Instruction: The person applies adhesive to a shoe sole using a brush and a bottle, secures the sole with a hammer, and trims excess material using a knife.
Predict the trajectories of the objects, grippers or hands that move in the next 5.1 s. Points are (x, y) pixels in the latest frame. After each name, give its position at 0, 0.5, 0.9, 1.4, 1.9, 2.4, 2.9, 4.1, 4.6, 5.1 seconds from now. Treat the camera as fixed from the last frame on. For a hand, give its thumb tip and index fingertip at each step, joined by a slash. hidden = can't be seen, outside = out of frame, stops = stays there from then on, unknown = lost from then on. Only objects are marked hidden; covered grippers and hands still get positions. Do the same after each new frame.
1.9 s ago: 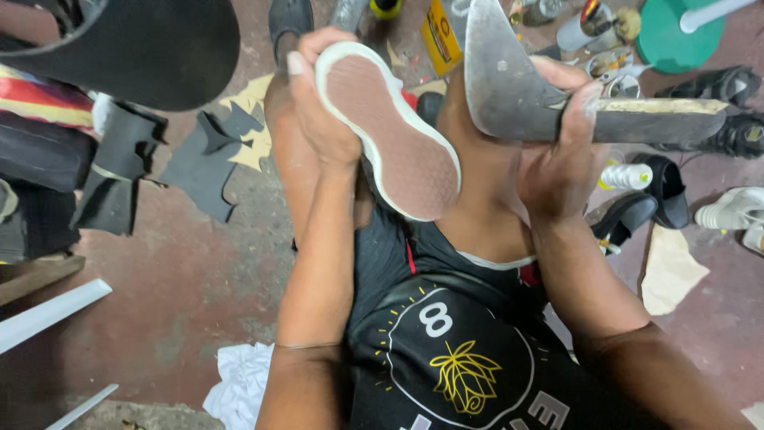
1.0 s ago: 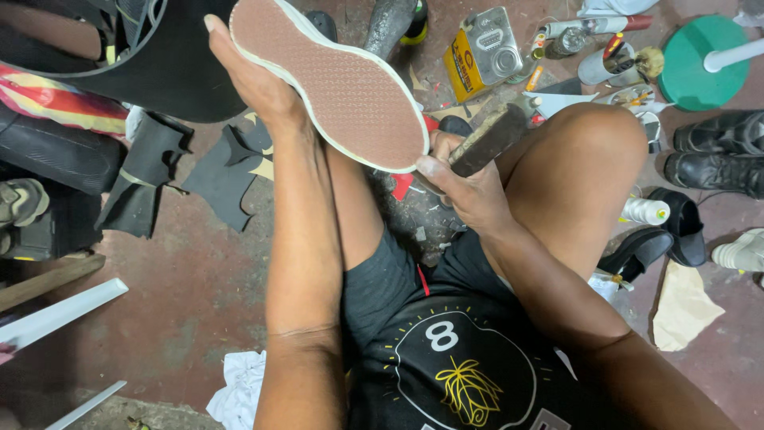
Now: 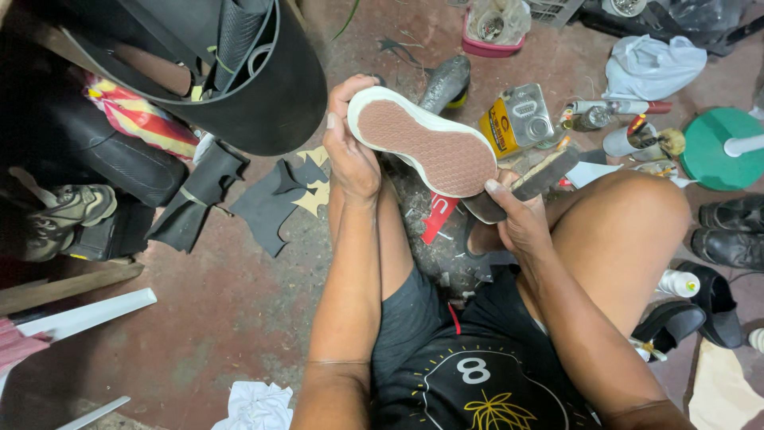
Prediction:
white sneaker with brown sole: (421, 141) (416, 133) (420, 131) (451, 130) (331, 53) (349, 91) (389, 53) (458, 93) (451, 97) (459, 112)
curved-blade cobbler's knife: (522, 188) (530, 182) (540, 176) (588, 160) outside (610, 260) (581, 259) hidden hidden hidden
left hand: (329, 114)/(369, 84) (344, 131)/(372, 100) (363, 140)/(380, 114) (379, 102)/(386, 83) (298, 109)/(321, 79) (316, 102)/(345, 75) (313, 99)/(333, 66) (468, 136)/(442, 92) (462, 150)/(439, 110) (434, 129)/(419, 92)
right hand: (488, 187)/(508, 203) (490, 186)/(512, 199) (497, 181)/(518, 192) (539, 163)/(554, 184) outside (611, 251)/(609, 248) (583, 250)/(567, 244) (477, 175)/(520, 106) (485, 174)/(504, 121) (491, 178)/(527, 127)

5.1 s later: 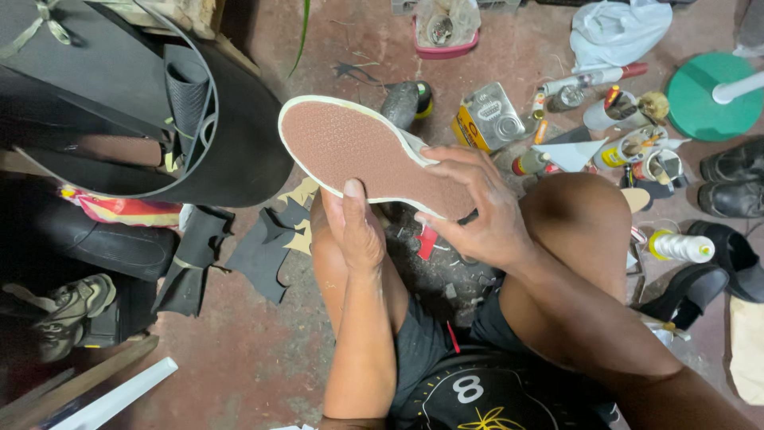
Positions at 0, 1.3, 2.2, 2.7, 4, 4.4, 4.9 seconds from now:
white sneaker with brown sole: (372, 161) (378, 158) (382, 149) (401, 154) (420, 49) (402, 102) (385, 127)
left hand: (352, 184)/(338, 145) (352, 185)/(341, 144) (334, 170)/(341, 135) (348, 181)/(336, 149) (385, 143)/(366, 135) (366, 140)/(382, 144) (368, 148)/(363, 145)
right hand: (420, 216)/(433, 167) (427, 210)/(447, 170) (419, 212)/(440, 155) (444, 174)/(448, 135) (419, 18)/(436, 8) (393, 92)/(416, 60) (378, 201)/(377, 141)

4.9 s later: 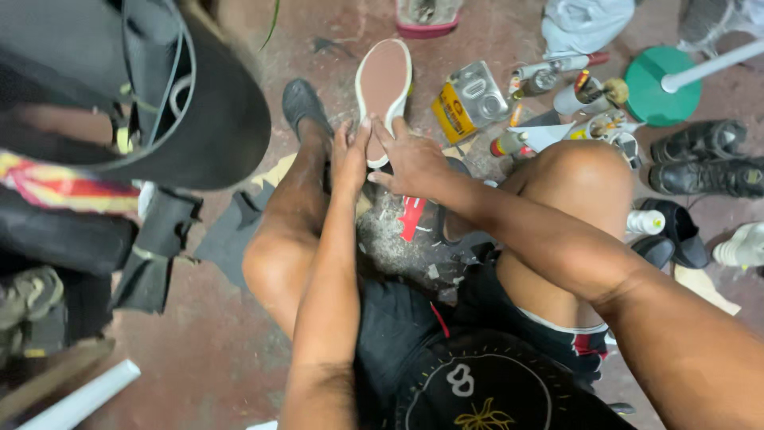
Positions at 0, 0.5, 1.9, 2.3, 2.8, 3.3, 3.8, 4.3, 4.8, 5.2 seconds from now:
white sneaker with brown sole: (382, 98) (391, 85) (400, 101) (397, 112) (399, 84) (404, 86) (389, 97) (400, 94) (393, 111) (396, 107)
wooden-handled claw hammer: hidden hidden (516, 270) (516, 271) hidden hidden hidden (530, 39) (387, 68) (480, 70)
left hand: (361, 120)/(353, 117) (391, 126)/(372, 87) (387, 122)/(364, 90) (387, 126)/(365, 109) (396, 120)/(369, 94) (405, 130)/(370, 102) (400, 142)/(358, 120) (411, 139)/(367, 116) (412, 144)/(367, 123) (410, 149)/(366, 130)
right hand: (373, 178)/(376, 111) (584, 218)/(586, 203) (520, 268)/(519, 277) (501, 281)/(494, 284) (488, 273)/(478, 279) (486, 247)/(475, 253) (591, 198)/(571, 200) (488, 102)/(476, 91) (419, 99)/(419, 115) (450, 135)/(441, 146)

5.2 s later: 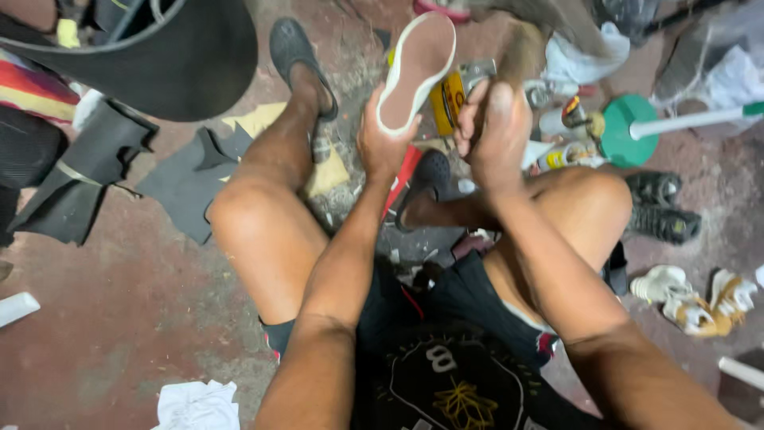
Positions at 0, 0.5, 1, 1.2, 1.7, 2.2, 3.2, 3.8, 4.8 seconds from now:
white sneaker with brown sole: (415, 74) (406, 61) (414, 57) (412, 61) (408, 68) (418, 68) (407, 77) (405, 71) (414, 91)
wooden-handled claw hammer: (522, 54) (453, 75) (410, 119) (450, 159) (458, 96) (497, 64) (495, 41) (661, 62) (429, 93)
left hand: (418, 120)/(380, 89) (414, 109)/(374, 76) (414, 101)/(377, 67) (408, 106)/(374, 74) (415, 110)/(376, 78) (413, 118)/(377, 85) (405, 132)/(366, 96) (405, 110)/(372, 75) (410, 137)/(374, 102)
right hand: (479, 108)/(462, 119) (461, 122)/(445, 139) (421, 135)/(419, 125) (431, 159)/(437, 161) (446, 146)/(436, 156) (479, 95)/(460, 109) (476, 91)/(454, 99) (613, 99)/(581, 82) (431, 123)/(430, 126)

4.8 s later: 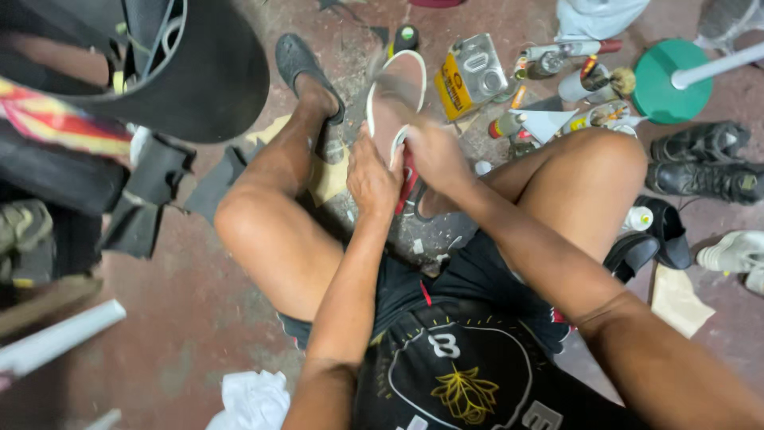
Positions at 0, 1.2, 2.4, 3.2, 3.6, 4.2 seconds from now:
white sneaker with brown sole: (395, 105) (390, 130) (380, 123) (380, 126) (383, 133) (378, 116)
wooden-handled claw hammer: (403, 105) (421, 115) (427, 114) (463, 55) (401, 93) (417, 99)
left hand: (400, 147)/(361, 122) (397, 171)/(358, 147) (392, 167)/(351, 146) (391, 168)/(350, 148) (394, 171)/(351, 151) (394, 162)/(350, 140)
right hand: (409, 131)/(412, 134) (435, 139)/(438, 153) (427, 150)/(419, 145) (442, 92)/(438, 114) (420, 102)/(417, 128) (433, 117)/(427, 136)

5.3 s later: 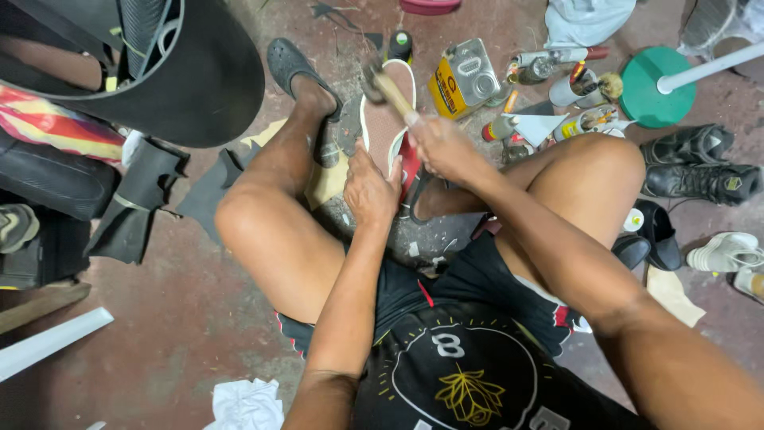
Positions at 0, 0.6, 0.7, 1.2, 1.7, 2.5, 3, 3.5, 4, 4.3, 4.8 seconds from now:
white sneaker with brown sole: (387, 119) (398, 109) (397, 106) (428, 57) (455, 32) outside (406, 78) (419, 122) (408, 130) (406, 132) (404, 140)
curved-blade cobbler's knife: hidden hidden hidden (539, 234) (536, 232) (530, 228) (571, 212) (630, 196) (593, 200) (543, 168) (509, 155)
wooden-handled claw hammer: (392, 93) (693, 121) (710, 151) (522, 261) hidden hidden hidden hidden hidden hidden hidden
left hand: (399, 158)/(358, 137) (409, 161)/(370, 133) (407, 156)/(370, 130) (420, 76)/(390, 50) (455, 11)/outside (412, 35)/(422, 8) (379, 103)/(391, 74) (414, 145)/(398, 125) (407, 153)/(377, 123) (406, 154)/(379, 123) (406, 162)/(375, 130)
right hand: (417, 119)/(418, 146) (661, 168)/(614, 174) (671, 187)/(640, 195) (512, 276)/(513, 275) (532, 231)/(519, 239) (546, 225)/(536, 228) (594, 211)/(589, 218) (649, 187)/(641, 187) (576, 192)/(574, 175) (508, 159)/(518, 137) (474, 140)/(485, 114)

